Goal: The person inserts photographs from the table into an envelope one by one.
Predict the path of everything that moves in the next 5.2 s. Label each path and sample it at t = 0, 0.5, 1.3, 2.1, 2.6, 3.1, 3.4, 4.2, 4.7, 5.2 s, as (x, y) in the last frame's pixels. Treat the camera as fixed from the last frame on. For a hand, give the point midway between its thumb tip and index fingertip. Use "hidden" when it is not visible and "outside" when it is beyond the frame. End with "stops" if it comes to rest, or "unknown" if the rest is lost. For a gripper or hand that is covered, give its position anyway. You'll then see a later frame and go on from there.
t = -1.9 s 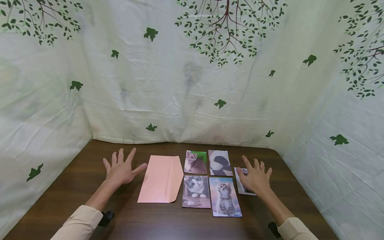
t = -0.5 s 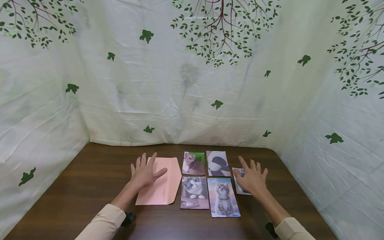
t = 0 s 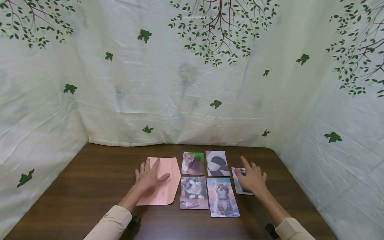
right hand: (233, 163) (228, 162) (217, 162) (219, 162) (225, 162) (234, 160) (242, 162) (255, 170) (257, 174) (256, 174)

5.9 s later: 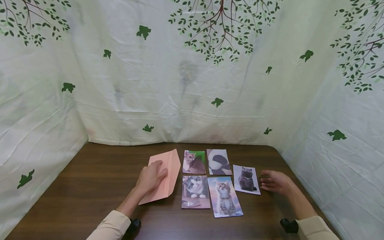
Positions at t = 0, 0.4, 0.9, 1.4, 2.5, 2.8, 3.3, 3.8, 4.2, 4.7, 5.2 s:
dark cat photo with white background: (247, 179) (246, 180) (245, 179) (244, 180) (246, 175) (247, 170) (240, 165) (228, 160) (218, 159) (208, 157) (199, 156)
right hand: (258, 172) (257, 169) (255, 169) (249, 171) (251, 169) (252, 165) (245, 158) (233, 154) (222, 152) (212, 150) (203, 149)

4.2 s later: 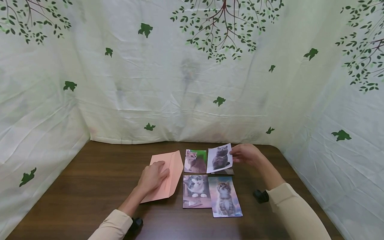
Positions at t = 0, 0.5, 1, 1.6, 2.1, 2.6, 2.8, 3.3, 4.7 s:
dark cat photo with white background: (220, 159) (210, 157) (200, 156) (190, 162) (184, 167) (178, 170) (177, 170) (175, 171) (170, 172)
right hand: (224, 152) (213, 150) (205, 149) (194, 153) (186, 157) (181, 160) (180, 161) (177, 164) (166, 167)

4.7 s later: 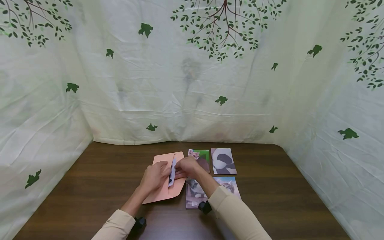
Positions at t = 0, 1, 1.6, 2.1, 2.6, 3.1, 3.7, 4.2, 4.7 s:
right hand: (168, 168) (167, 169) (175, 165) (187, 158) (201, 156) (216, 159) (230, 168) (229, 172) (229, 175)

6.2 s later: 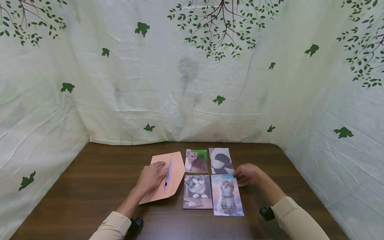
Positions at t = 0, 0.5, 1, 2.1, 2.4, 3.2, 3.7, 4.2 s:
tabby kitten photo with pastel blue background: (227, 195) (227, 194) (228, 193) (224, 182) (226, 177) (208, 168) (195, 165) (189, 168)
right hand: (227, 175) (227, 174) (227, 173) (224, 161) (225, 158) (212, 151) (202, 148) (196, 151)

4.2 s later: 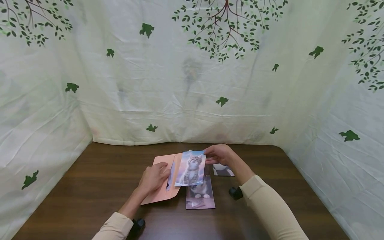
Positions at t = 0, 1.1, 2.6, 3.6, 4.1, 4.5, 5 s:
tabby kitten photo with pastel blue background: (191, 169) (181, 174) (177, 174) (174, 176) (171, 177) stops
right hand: (198, 152) (188, 158) (179, 160) (172, 164) (169, 165) stops

